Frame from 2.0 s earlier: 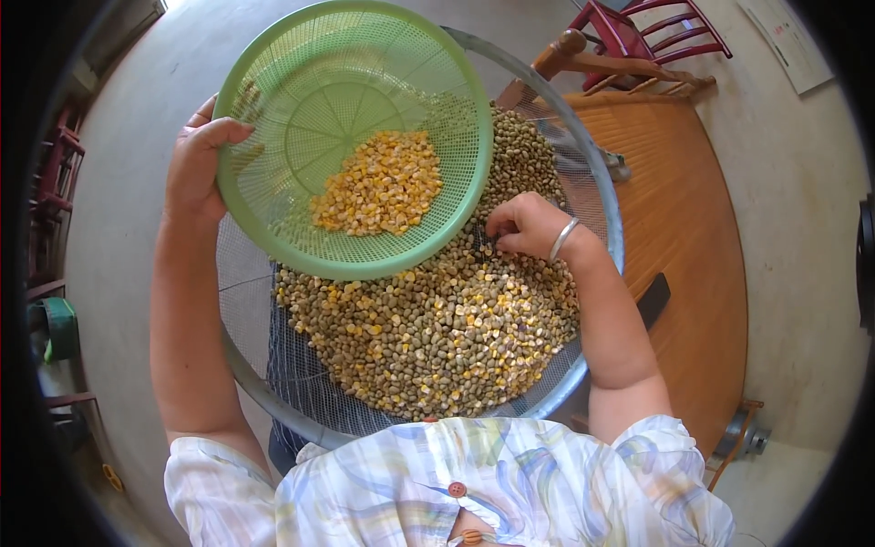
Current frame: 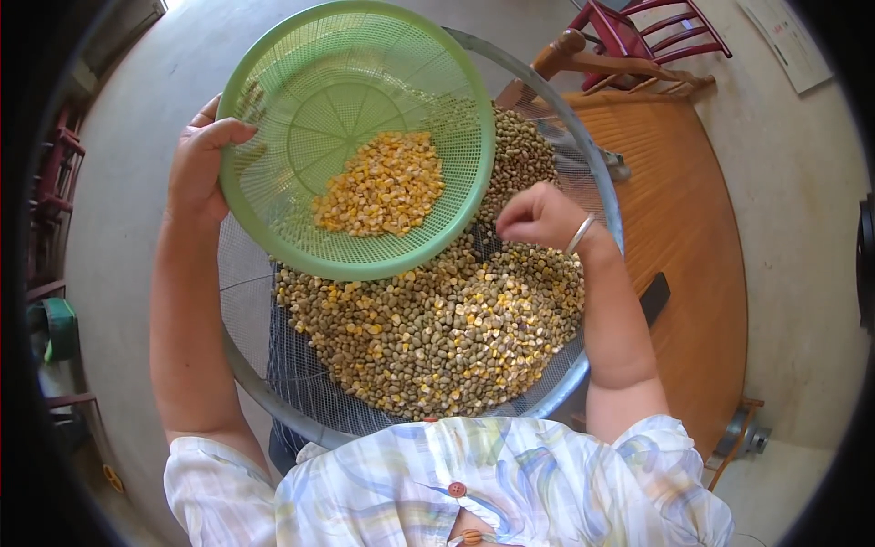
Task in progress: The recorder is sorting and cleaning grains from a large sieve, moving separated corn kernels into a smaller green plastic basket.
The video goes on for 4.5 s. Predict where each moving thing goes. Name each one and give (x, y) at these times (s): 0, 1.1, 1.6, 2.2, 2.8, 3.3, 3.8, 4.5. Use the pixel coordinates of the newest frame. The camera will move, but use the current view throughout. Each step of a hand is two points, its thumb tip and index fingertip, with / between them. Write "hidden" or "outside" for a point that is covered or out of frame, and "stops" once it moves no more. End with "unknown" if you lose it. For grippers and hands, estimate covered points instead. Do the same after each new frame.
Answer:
right hand: (506, 235)/(498, 228) (521, 239)/(519, 232) (522, 206)/(514, 204) (512, 240)/(511, 231) (501, 234)/(495, 227) stops

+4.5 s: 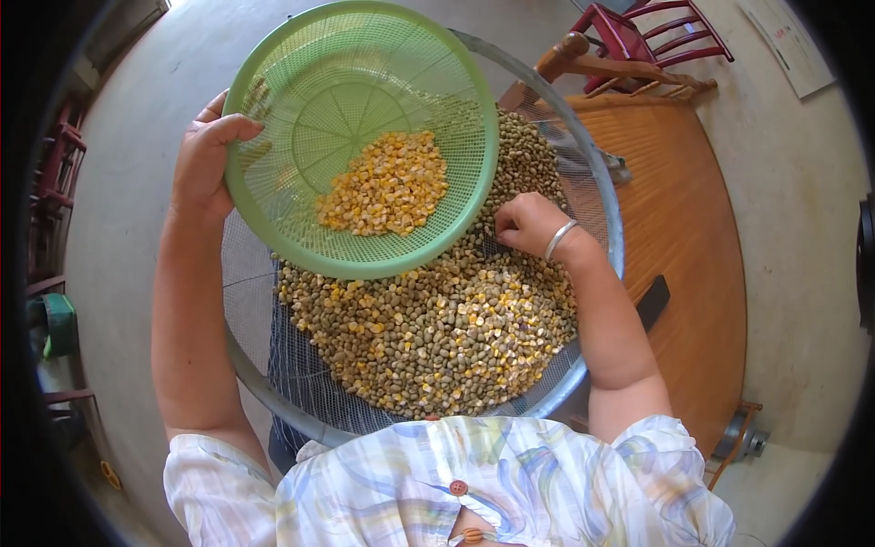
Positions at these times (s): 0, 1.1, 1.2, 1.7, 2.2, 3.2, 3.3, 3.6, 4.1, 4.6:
right hand: (503, 233)/(502, 226) (521, 235)/(513, 229) (511, 204)/(500, 194) (529, 248)/(529, 245) (529, 238)/(527, 232) (544, 224)/(544, 219) (542, 225)/(541, 219) (545, 213)/(541, 212) (536, 207)/(533, 203) (532, 189)/(528, 187)

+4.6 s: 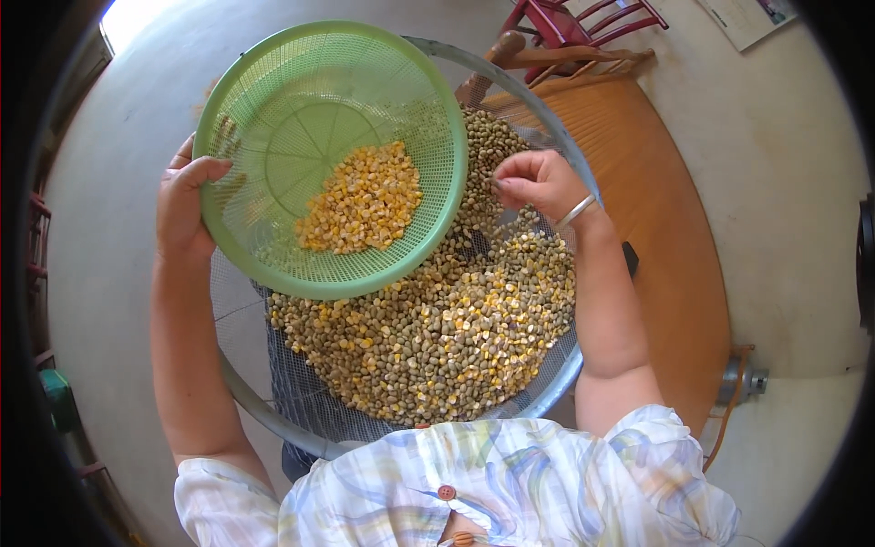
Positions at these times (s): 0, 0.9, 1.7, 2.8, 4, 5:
green plastic mesh basket: (331, 160) (335, 177) (335, 194) (325, 191) (339, 186) (344, 184)
left hand: (220, 162)/(224, 123) (230, 184)/(235, 146) (226, 198)/(231, 160) (221, 199)/(227, 167) (244, 188)/(247, 164) (251, 187)/(254, 162)
right hand: (503, 185)/(500, 183) (505, 211)/(501, 204) (512, 229)/(509, 227) (484, 227)/(478, 223) (468, 268)/(461, 263) (513, 236)/(509, 230)

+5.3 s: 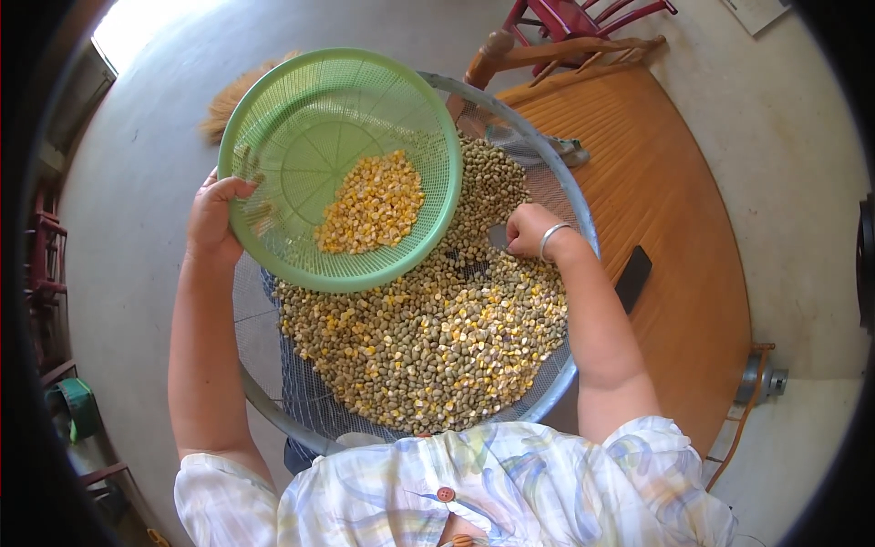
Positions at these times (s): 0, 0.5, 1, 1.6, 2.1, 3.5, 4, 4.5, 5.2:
right hand: (516, 248)/(515, 239) (509, 241)/(505, 238) (509, 240)/(505, 235) (510, 217)/(504, 216) (508, 194)/(509, 181) (516, 245)/(516, 240) (521, 238)/(514, 233) (523, 247)/(521, 239) (513, 240)/(512, 233)

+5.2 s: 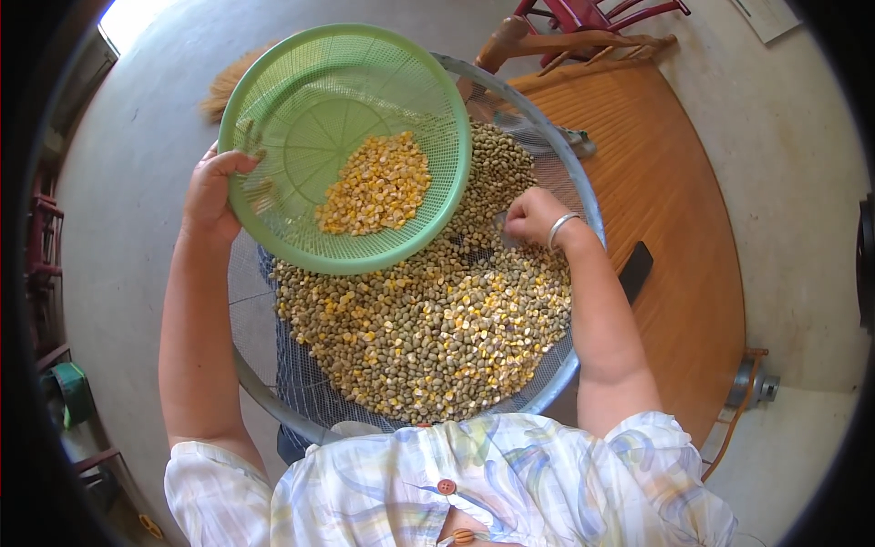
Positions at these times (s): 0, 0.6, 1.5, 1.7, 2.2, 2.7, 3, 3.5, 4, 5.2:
right hand: (516, 234)/(515, 228) (507, 219)/(510, 213) (508, 236)/(502, 230) (500, 237)/(496, 231) (499, 241)/(498, 235) (509, 217)/(506, 212) (505, 223)/(503, 217) (511, 245)/(512, 234) (508, 213)/(505, 205) (497, 211)/(489, 207)

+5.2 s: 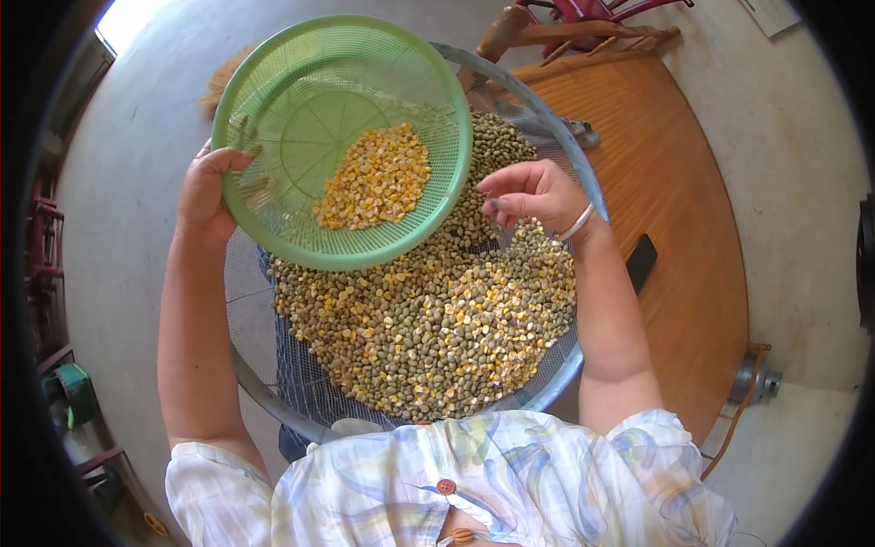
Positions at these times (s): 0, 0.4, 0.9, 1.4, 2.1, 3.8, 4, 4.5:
right hand: (501, 206)/(493, 203) (523, 237)/(518, 229) (513, 226)/(511, 220) (529, 232)/(527, 220) (518, 213)/(516, 206) (531, 206)/(530, 209) (545, 208)/(543, 210) (546, 219)/(544, 216)

